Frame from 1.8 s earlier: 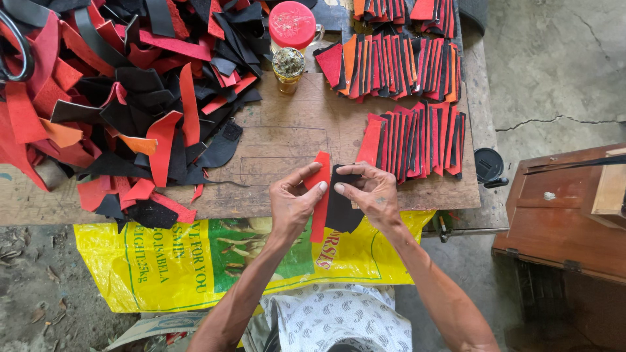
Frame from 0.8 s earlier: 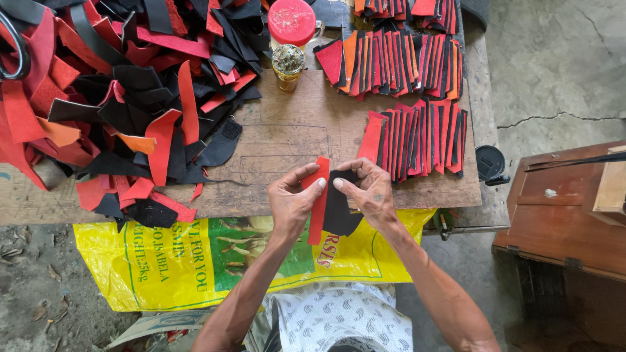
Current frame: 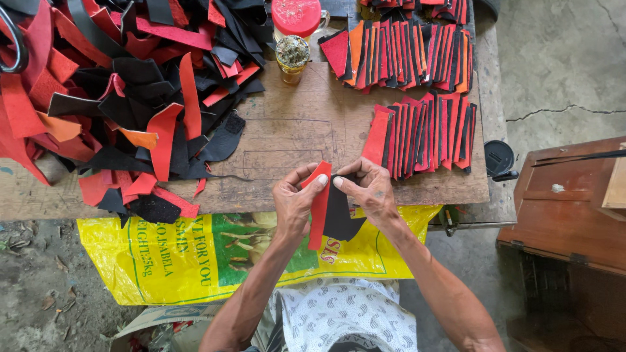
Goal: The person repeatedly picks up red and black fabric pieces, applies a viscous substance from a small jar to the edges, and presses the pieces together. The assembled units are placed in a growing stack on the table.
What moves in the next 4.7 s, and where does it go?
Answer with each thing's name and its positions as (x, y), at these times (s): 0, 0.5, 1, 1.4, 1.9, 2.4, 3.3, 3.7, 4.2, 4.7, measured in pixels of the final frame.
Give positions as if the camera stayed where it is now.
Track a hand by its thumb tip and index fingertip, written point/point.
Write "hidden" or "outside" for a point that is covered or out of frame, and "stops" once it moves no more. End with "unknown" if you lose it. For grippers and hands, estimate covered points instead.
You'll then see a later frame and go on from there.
red angular fabric piece with pointed top: (319, 202) (317, 204) (314, 183) (303, 166) (311, 155) (314, 148) (289, 133) stops
black notched fabric piece: (338, 211) (337, 211) (338, 196) (328, 171) (334, 157) (336, 156) (306, 136) stops
red tapered fabric strip: (377, 135) (377, 135) (377, 135) (377, 135) (377, 135) (377, 135) (380, 129) (327, 153) (326, 180) (337, 169)
black strip with gold emblem: hidden hidden hidden hidden hidden hidden hidden (339, 132) (345, 170) (391, 164)
left hand: (323, 180)/(317, 167) (326, 183)/(318, 170) (324, 181)/(315, 163) (317, 171)/(307, 157) (323, 183)/(317, 171) (314, 183)/(306, 163) (376, 170)/(389, 146) (307, 141)/(305, 123) (315, 171)/(314, 150) (313, 174)/(308, 156)
right hand: (338, 181)/(341, 175) (335, 188)/(346, 162) (334, 188)/(345, 155) (330, 192)/(341, 153) (332, 178)/(348, 149) (324, 182)/(345, 148) (403, 155)/(415, 130) (390, 162)/(390, 138) (353, 175)/(352, 157) (390, 161)/(397, 156)

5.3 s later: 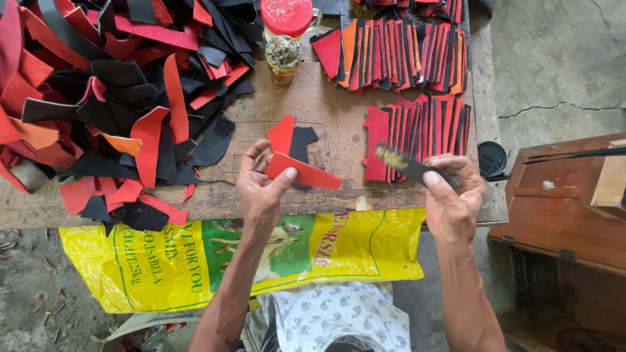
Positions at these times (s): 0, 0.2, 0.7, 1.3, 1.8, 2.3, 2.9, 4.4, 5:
red tapered fabric strip: (304, 172) (309, 185) (325, 181) (326, 179) (319, 181) (321, 177) (317, 178) (325, 179) (248, 146)
black strip with gold emblem: (413, 169) (377, 197) (351, 179) (350, 181) (349, 187) (360, 181) (378, 186) (348, 180) (322, 127)
left hand: (290, 171)/(268, 143) (307, 177)/(291, 151) (329, 194)/(328, 156) (333, 200)/(325, 155) (333, 199)/(317, 157) (323, 185)/(316, 153) (321, 187)/(292, 147) (324, 185)/(318, 161) (244, 149)/(239, 131)
right hand: (429, 174)/(439, 164) (378, 184)/(392, 158) (350, 199)/(351, 155) (347, 203)/(357, 150) (361, 204)/(372, 150) (355, 199)/(359, 159) (382, 200)/(367, 156) (348, 199)/(352, 153) (343, 138)/(344, 109)

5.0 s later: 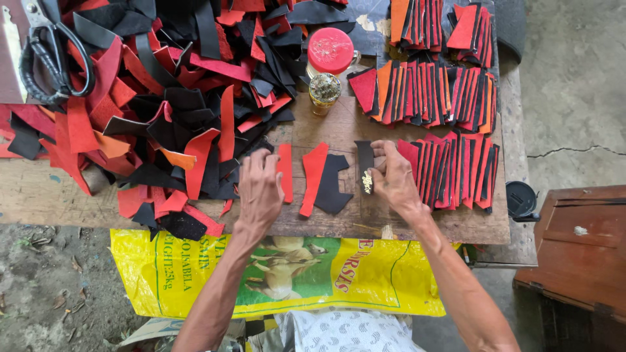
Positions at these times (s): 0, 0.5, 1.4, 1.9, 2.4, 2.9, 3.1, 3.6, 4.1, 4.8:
red tapered fabric strip: (285, 173) (279, 165) (279, 165) (279, 165) (279, 165) (273, 158) (286, 165) (336, 184) stops
black strip with gold emblem: (366, 167) (342, 127) stops
small glass jar of amber glue: (323, 103) (323, 103) (359, 112) (337, 114) stops
glue-crusted round metal lid: (325, 87) (322, 86) (256, 163) (238, 173) (249, 170) stops
left hand: (279, 174)/(276, 158) (327, 107)/(330, 68) (269, 182)/(258, 142) (289, 185)/(273, 168) (290, 182)/(270, 167) (271, 169)/(265, 158) (277, 174)/(279, 159) (335, 205)/(336, 170) (338, 206)/(341, 169) (340, 202)/(339, 166)
right hand: (371, 167)/(374, 141) (355, 143)/(361, 111) (343, 129)/(362, 94) (352, 130)/(339, 97) (364, 123)/(340, 119) (369, 121)/(351, 120) (369, 121)/(348, 121) (350, 174)/(355, 147) (353, 177)/(355, 152) (354, 180)/(355, 155)

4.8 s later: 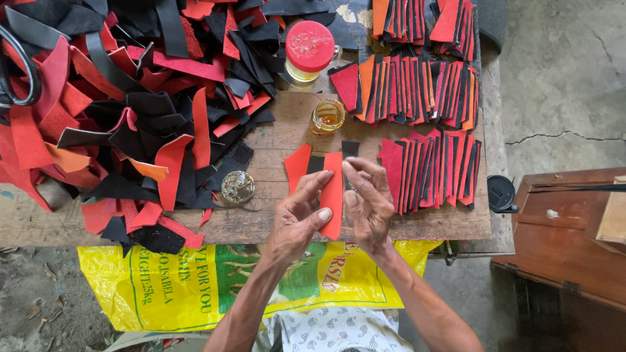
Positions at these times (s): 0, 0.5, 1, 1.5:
red tapered fabric strip: (332, 195) (306, 177) (306, 182) (319, 185)
left hand: (331, 214)/(330, 175) (309, 198)/(299, 159) (306, 202)/(302, 167) (321, 209)/(315, 164)
right hand: (345, 192)/(347, 165) (359, 162)/(352, 148) (359, 127)/(345, 127) (332, 174)/(334, 142)

